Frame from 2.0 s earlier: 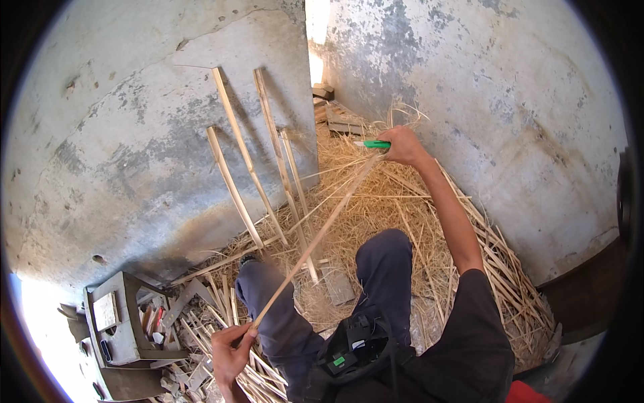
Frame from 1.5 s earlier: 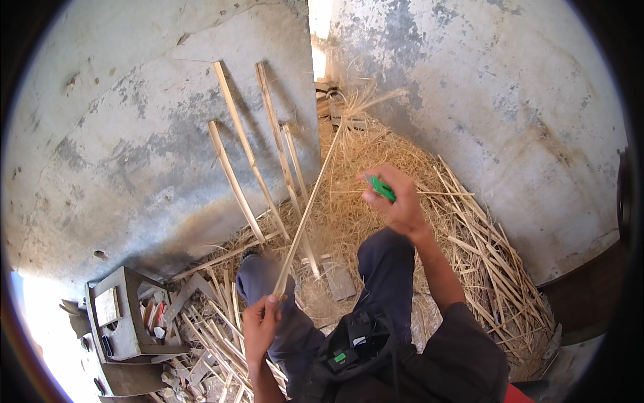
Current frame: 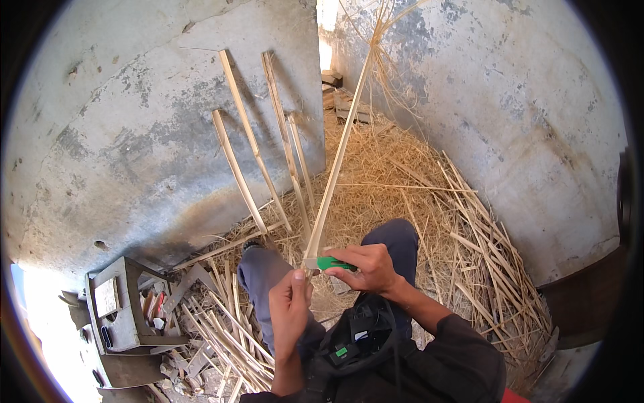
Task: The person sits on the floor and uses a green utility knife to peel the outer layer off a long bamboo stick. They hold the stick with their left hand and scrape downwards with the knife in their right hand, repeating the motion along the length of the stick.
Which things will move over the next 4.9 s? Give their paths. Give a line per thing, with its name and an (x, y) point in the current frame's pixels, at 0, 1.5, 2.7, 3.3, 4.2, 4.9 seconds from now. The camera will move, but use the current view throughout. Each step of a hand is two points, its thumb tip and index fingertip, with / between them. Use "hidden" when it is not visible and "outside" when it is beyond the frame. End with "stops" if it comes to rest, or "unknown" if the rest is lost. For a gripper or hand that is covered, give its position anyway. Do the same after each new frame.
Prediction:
green utility knife: (333, 264) (362, 216) (401, 168) (374, 190) (359, 225) (349, 243)
long bamboo stick with frayed tip: (335, 171) (343, 195) (346, 198) (354, 187) (352, 177) (344, 167)
left hand: (298, 271)/(310, 290) (307, 289)/(316, 297) (297, 305)/(312, 313) (309, 290)/(316, 291) (319, 270)/(326, 279) (317, 265)/(320, 280)
right hand: (326, 273)/(327, 254) (355, 220)/(360, 208) (393, 169)/(394, 168) (353, 197)/(351, 193) (351, 232)/(352, 215) (342, 252)/(346, 232)

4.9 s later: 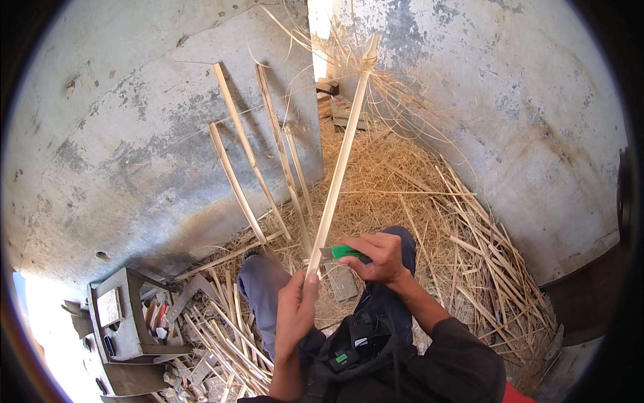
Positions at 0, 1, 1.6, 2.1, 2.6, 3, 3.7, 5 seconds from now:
green utility knife: (345, 252) (372, 204) (368, 206) (359, 231) (348, 233) (347, 230) (375, 171) (342, 246)
long bamboo stick with frayed tip: (338, 176) (349, 192) (332, 187) (329, 189) (337, 191) (334, 191) (345, 208) (340, 185)
left hand: (314, 274)/(317, 289) (317, 299)/(318, 311) (304, 292)/(315, 301) (303, 283)/(315, 275) (308, 288)/(318, 280) (309, 288)/(316, 278) (312, 307)/(321, 310) (314, 284)/(309, 267)
right hand: (339, 261)/(342, 241) (366, 204)/(371, 193) (363, 208)/(364, 203) (352, 237)/(354, 229) (339, 243)/(342, 227) (338, 239)/(345, 224) (367, 172)/(373, 165) (331, 256)/(336, 242)

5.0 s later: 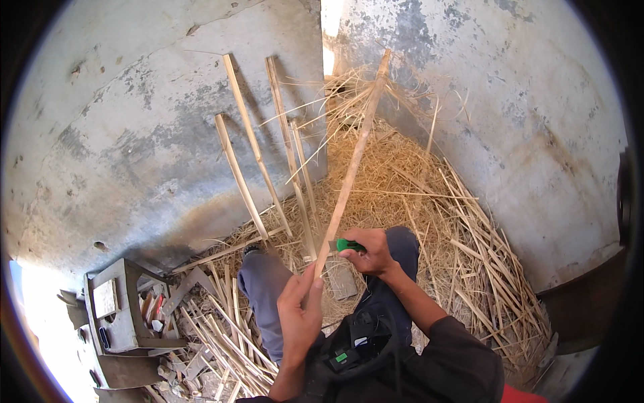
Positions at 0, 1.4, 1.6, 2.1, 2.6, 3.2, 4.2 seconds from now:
green utility knife: (347, 245) (377, 203) (397, 181) (407, 154) (400, 188) (410, 179) (345, 251)
long bamboo stick with frayed tip: (348, 183) (358, 199) (367, 208) (366, 218) (358, 202) (381, 192) (352, 173)
left hand: (318, 282)/(314, 265) (322, 303)/(322, 287) (323, 310)/(323, 295) (324, 318)/(324, 303) (322, 301)/(319, 284) (319, 303)/(309, 280) (311, 278)/(326, 275)
right hand: (336, 255)/(341, 241) (369, 207)/(372, 196) (384, 184)/(386, 178) (402, 152)/(399, 154) (389, 184)/(379, 177) (394, 175)/(381, 173) (336, 260)/(340, 245)

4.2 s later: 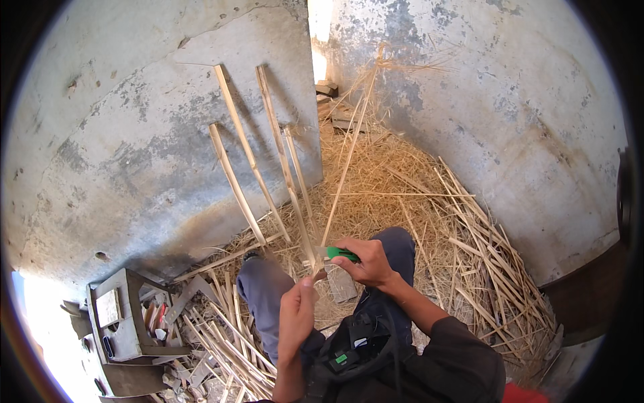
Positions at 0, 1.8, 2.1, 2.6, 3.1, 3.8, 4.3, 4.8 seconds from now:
green utility knife: (339, 253) (364, 202) (373, 178) (386, 153) (403, 139) (383, 209) (358, 259) (350, 265)
long bamboo stick with frayed tip: (343, 176) (343, 199) (343, 207) (345, 216) (356, 213) (369, 190) (358, 173) (349, 171)
left hand: (307, 280)/(322, 278) (309, 302)/(322, 301) (307, 311)/(319, 310) (306, 322)/(314, 322) (307, 318)/(311, 315) (331, 291)/(324, 288) (325, 284)/(323, 288) (322, 287)/(321, 290)
right hand: (331, 262)/(335, 247) (355, 204)/(358, 197) (367, 178)/(371, 177) (377, 152)/(379, 150) (402, 138)/(399, 139) (358, 217)/(357, 199) (350, 269)/(350, 252) (340, 276)/(344, 258)

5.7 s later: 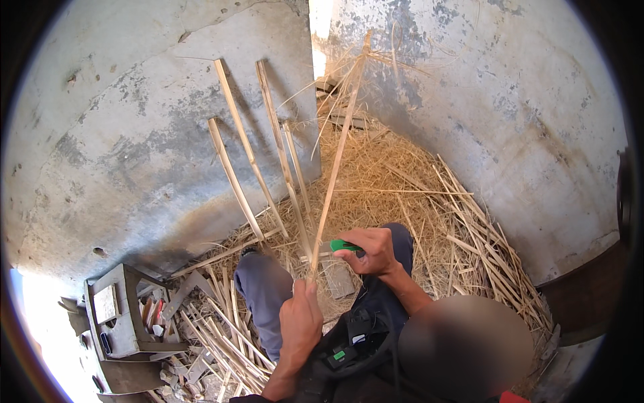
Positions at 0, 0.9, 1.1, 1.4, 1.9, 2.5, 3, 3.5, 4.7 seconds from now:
green utility knife: (343, 246) (383, 164) (390, 142) (403, 129) (400, 167) (378, 194) (382, 194) (346, 258) (381, 198)
long bamboo stick with frayed tip: (334, 173) (351, 188) (354, 199) (357, 208) (352, 196) (358, 186) (366, 173) (342, 156) (396, 172)
left hand: (312, 287)/(310, 290) (316, 303)/(313, 304) (319, 310)/(314, 314) (316, 315)/(313, 319) (314, 296)/(315, 304) (313, 283)/(323, 299) (322, 287)/(329, 287) (313, 278)/(319, 272) (330, 301)/(327, 297)
right hand: (332, 253)/(340, 239) (369, 164)/(372, 160) (382, 137)/(384, 135) (396, 120)/(394, 124) (396, 155)/(390, 152) (356, 194)/(352, 184) (362, 198)/(353, 176) (340, 265)/(339, 248) (370, 208)/(370, 199)

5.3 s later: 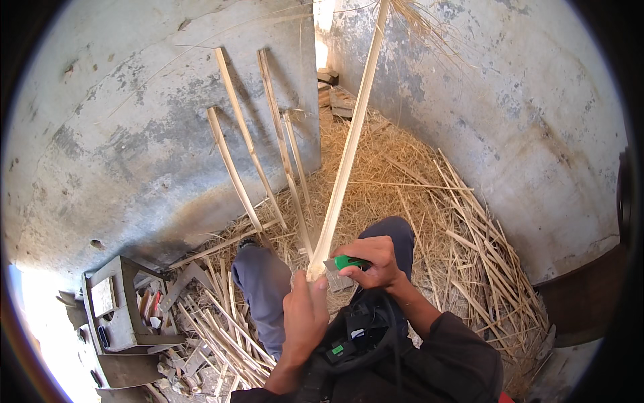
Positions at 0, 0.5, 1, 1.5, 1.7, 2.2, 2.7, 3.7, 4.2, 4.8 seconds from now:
green utility knife: (347, 262) (350, 266) (356, 241) (358, 254) (349, 256) (351, 255) (345, 242) (374, 214) (367, 228) (391, 194)
long bamboo stick with frayed tip: (351, 146) (353, 148) (346, 153) (342, 148) (354, 150) (355, 152) (341, 160) (358, 158) (354, 151) (340, 140)
left hand: (323, 281)/(314, 279) (325, 283)/(318, 277) (320, 283)/(319, 280) (316, 281)/(309, 279) (323, 283)/(314, 280) (325, 287)/(318, 282) (316, 287)/(315, 284) (321, 286)/(318, 284) (322, 263)/(319, 264) (310, 262)/(313, 279)
right hand: (337, 275)/(339, 255) (337, 277)/(343, 256) (344, 252)/(350, 234) (346, 269)/(346, 245) (339, 270)/(341, 246) (337, 267)/(346, 247) (334, 252)/(343, 235) (342, 225)/(341, 212) (337, 233)/(337, 218) (384, 200)/(379, 189)

